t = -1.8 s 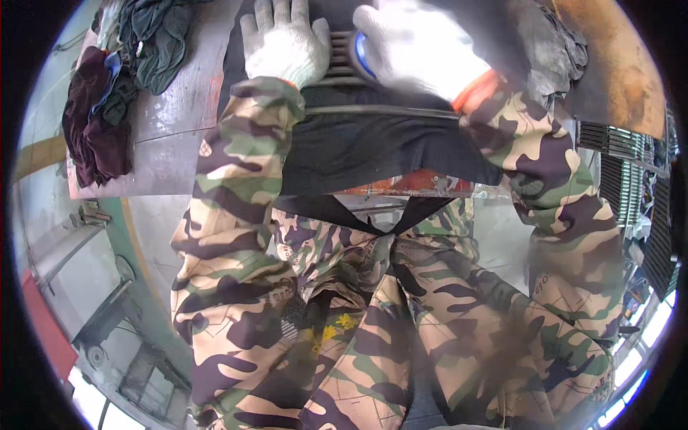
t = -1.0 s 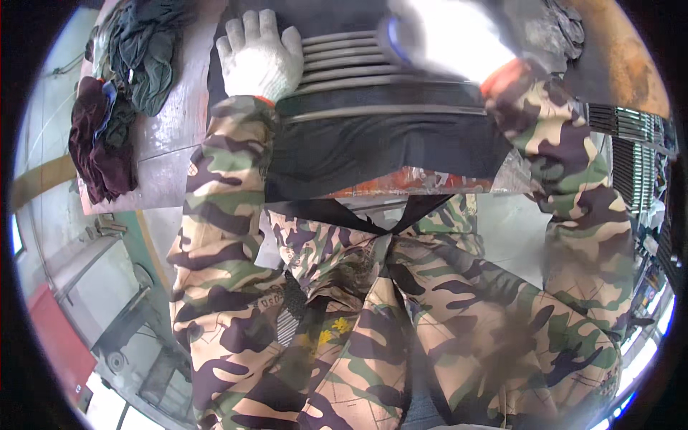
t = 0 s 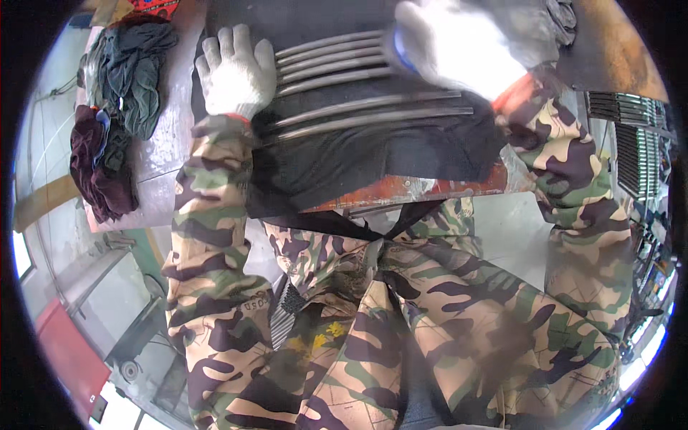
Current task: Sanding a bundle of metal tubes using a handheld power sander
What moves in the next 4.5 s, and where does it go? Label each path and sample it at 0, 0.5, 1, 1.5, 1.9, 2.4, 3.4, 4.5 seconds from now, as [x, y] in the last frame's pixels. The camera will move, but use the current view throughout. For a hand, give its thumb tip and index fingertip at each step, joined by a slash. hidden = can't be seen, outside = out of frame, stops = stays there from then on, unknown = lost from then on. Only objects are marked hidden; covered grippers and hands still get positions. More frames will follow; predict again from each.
blue pneumatic orbital sander: [409, 47] [442, 16] [510, 63] [431, 65] [403, 69] [392, 40] [380, 41] [410, 85]
bundle of metal tubes: [344, 81] [346, 95] [348, 94] [341, 91] [336, 97] [338, 90] [338, 91] [332, 91]
left hand: [262, 47]/[242, 33] [293, 120]/[258, 65] [274, 110]/[246, 63] [290, 89]/[272, 57] [290, 92]/[274, 57] [300, 75]/[280, 47] [300, 72]/[278, 44] [291, 77]/[269, 47]
right hand: [413, 25]/[427, 22] outside [515, 47]/[516, 37] [433, 46]/[432, 32] [396, 44]/[396, 28] [393, 24]/[394, 12] [370, 26]/[375, 14] [416, 63]/[420, 50]

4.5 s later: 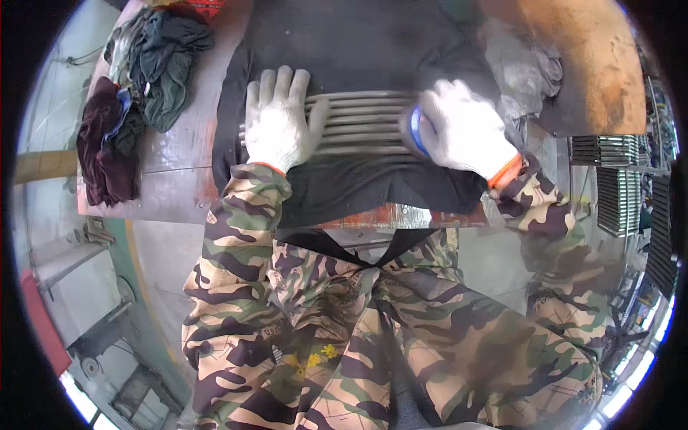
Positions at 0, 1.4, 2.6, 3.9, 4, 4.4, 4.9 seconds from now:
blue pneumatic orbital sander: [421, 129] [401, 85] [374, 102] [415, 106] [427, 94] [425, 114] [450, 107]
bundle of metal tubes: [353, 124] [367, 128] [349, 123] [360, 110] [366, 114] [366, 123] [372, 119]
left hand: [320, 103]/[305, 71] [368, 139]/[359, 73] [322, 119]/[306, 82] [319, 89]/[300, 64] [318, 94]/[299, 70] [319, 110]/[300, 82] [319, 108]/[303, 78]
right hand: [429, 110]/[434, 99] [452, 71]/[453, 68] [378, 92]/[376, 75] [421, 95]/[425, 82] [420, 77]/[430, 72] [429, 91]/[439, 85] [449, 92]/[454, 83]

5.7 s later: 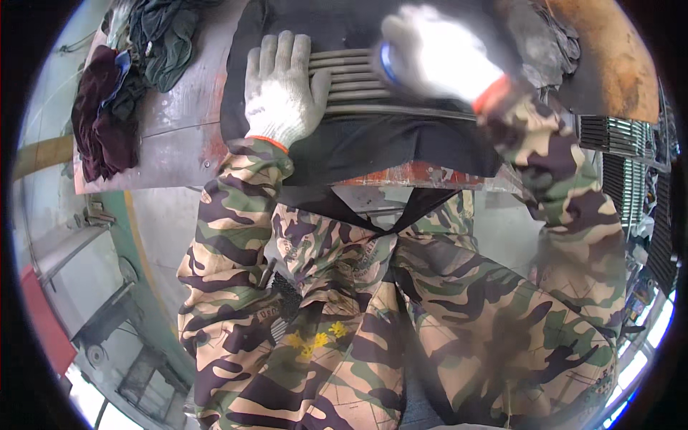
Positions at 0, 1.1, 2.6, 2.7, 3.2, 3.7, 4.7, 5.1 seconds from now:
blue pneumatic orbital sander: [393, 62] [379, 51] [541, 113] stops
bundle of metal tubes: [357, 82] [336, 95] [350, 79] [345, 80] [334, 79] [340, 80] [336, 86] [330, 101]
left hand: [290, 78]/[274, 42] [305, 119]/[272, 63] [310, 120]/[264, 65] [311, 117]/[263, 65] [304, 118]/[265, 63] [293, 118]/[277, 62] [297, 116]/[283, 88] [291, 125]/[277, 102]
right hand: [373, 51]/[372, 36] [374, 33]/[376, 26] [412, 81]/[433, 53] [407, 80]/[425, 53] [390, 93]/[400, 57] [403, 108]/[394, 55] [396, 113]/[395, 90] [392, 111]/[386, 89]

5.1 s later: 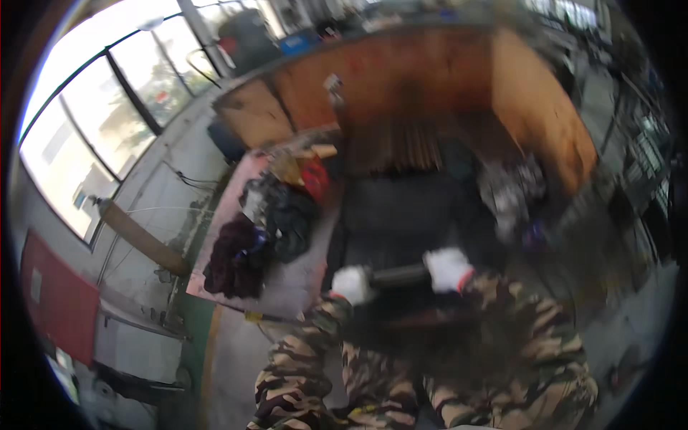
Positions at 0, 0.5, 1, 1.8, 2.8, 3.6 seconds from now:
bundle of metal tubes: [398, 276] [403, 291] [404, 256] [451, 214] [403, 257] [403, 259]
left hand: [375, 290]/[368, 277] [369, 302]/[368, 290] [351, 246]/[355, 229] [374, 310]/[354, 277] [350, 271]/[350, 261] [384, 278]/[362, 245]
right hand: [434, 278]/[430, 265] [438, 288]/[435, 277] [413, 268]/[415, 250] [447, 251]/[454, 239] [366, 279]/[361, 279] [438, 260]/[439, 228]

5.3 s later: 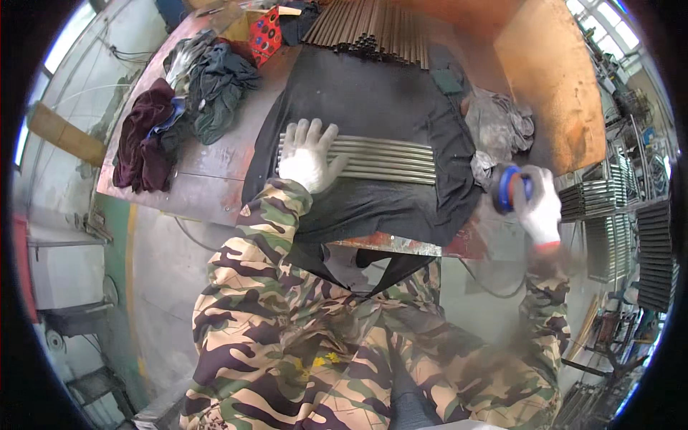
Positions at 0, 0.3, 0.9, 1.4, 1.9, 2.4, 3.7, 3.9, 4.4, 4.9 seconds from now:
blue pneumatic orbital sander: [512, 189] [422, 172] [414, 146] [418, 165] [414, 147] [425, 154] [432, 151] [429, 171] [431, 151] [425, 161]
left hand: [341, 158]/[331, 127] [348, 155]/[336, 131] [350, 150]/[340, 123] [349, 147]/[339, 121] [348, 152]/[340, 125] [351, 148]/[343, 127] [354, 140]/[343, 116] [354, 140]/[343, 116] [356, 145]/[345, 121] [354, 149]/[345, 124]
right hand: [516, 178]/[521, 171] [424, 159]/[429, 151] [419, 136]/[423, 130] [416, 151]/[419, 142] [413, 136]/[417, 128] [422, 141]/[426, 133] [429, 145]/[434, 136] [425, 156]/[428, 147] [429, 142]/[434, 135] [423, 145]/[426, 137]

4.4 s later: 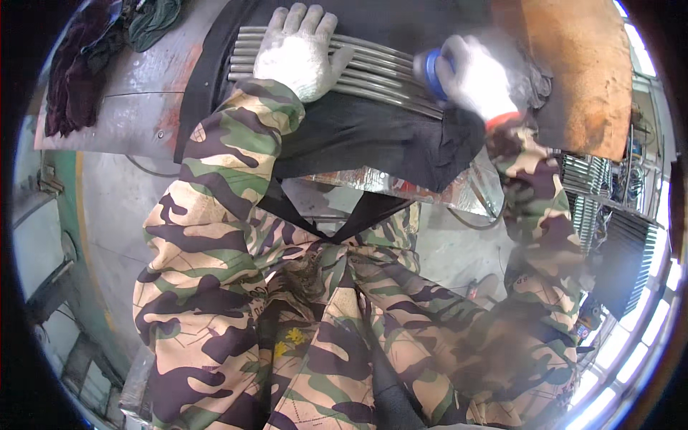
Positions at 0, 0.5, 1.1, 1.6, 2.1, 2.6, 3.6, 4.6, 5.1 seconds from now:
blue pneumatic orbital sander: [435, 73] [427, 84] [423, 82] [430, 59] [431, 65] [420, 73] [405, 60] [395, 52] [403, 81]
left hand: [344, 46]/[335, 14] [340, 51]/[334, 18] [344, 52]/[339, 18] [340, 57]/[335, 22] [340, 56]/[335, 24] [356, 44]/[351, 15] [345, 33]/[333, 7] [339, 44]/[336, 19] [335, 36]/[331, 9]
right hand: [440, 63]/[448, 57] [434, 65]/[439, 56] [428, 62]/[433, 52] [431, 46]/[437, 39] [434, 48]/[438, 39] [432, 60]/[437, 52] [407, 44]/[414, 34] [404, 34]/[413, 32] [409, 64]/[415, 52]

